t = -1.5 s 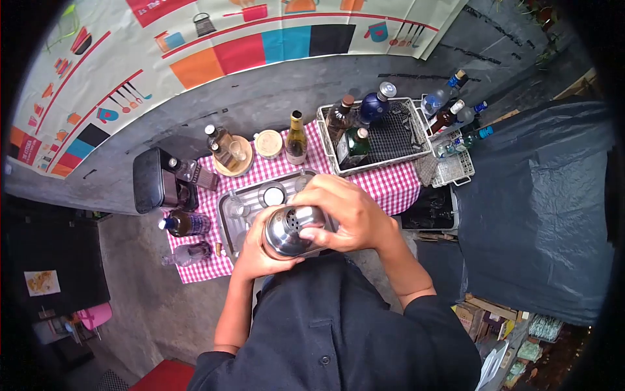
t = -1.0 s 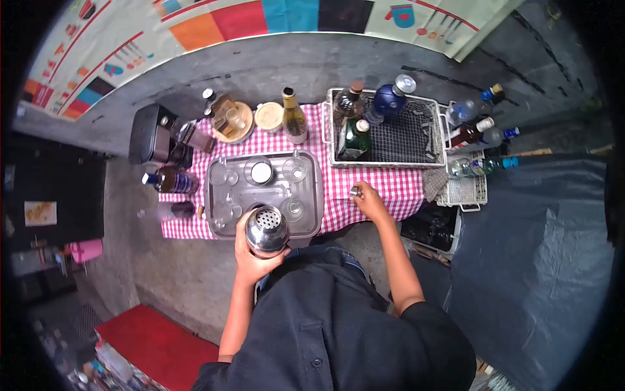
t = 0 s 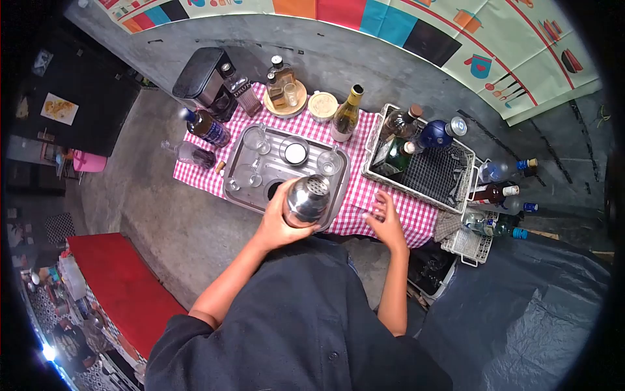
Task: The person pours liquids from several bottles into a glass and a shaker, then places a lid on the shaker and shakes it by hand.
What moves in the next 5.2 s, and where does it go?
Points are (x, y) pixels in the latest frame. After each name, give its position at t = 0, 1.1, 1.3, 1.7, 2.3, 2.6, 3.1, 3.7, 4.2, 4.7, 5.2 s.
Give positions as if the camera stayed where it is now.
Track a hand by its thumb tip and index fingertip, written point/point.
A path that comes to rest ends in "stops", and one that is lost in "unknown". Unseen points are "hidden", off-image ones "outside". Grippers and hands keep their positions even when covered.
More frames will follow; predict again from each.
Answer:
steel cocktail shaker: (307, 200) (278, 158) (271, 153) (295, 156) (299, 161) (299, 161) (303, 161) (303, 162) (306, 165) stops
left hand: (317, 227)/(299, 179) (269, 188)/(278, 157) (261, 192)/(275, 162) (245, 153)/(249, 133) (255, 149)/(254, 125) stops
right hand: (362, 216)/(379, 191) (255, 177)/(287, 132) (255, 173)/(282, 129) (284, 173)/(302, 138) (291, 176)/(302, 144) (293, 177)/(302, 145) (294, 176)/(304, 145) (295, 177)/(305, 144) (299, 179)/(309, 147) (300, 180)/(307, 147) (296, 182)/(305, 150)

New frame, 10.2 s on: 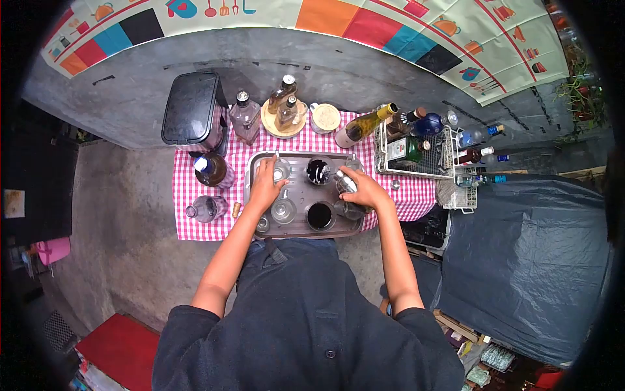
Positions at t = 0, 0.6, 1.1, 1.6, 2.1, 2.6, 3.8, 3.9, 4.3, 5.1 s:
steel cocktail shaker: (346, 183) (344, 174) (336, 170) (331, 178) (342, 176) (331, 169) (329, 169) (325, 170) (335, 179) (331, 176)
right hand: (343, 198)/(340, 167) (342, 190)/(338, 159) (335, 185)/(330, 154) (332, 194)/(325, 163) (342, 191)/(334, 161) (332, 183)/(322, 154) (332, 185)/(320, 155) (330, 188)/(318, 159) (339, 195)/(326, 167) (338, 192)/(322, 168)

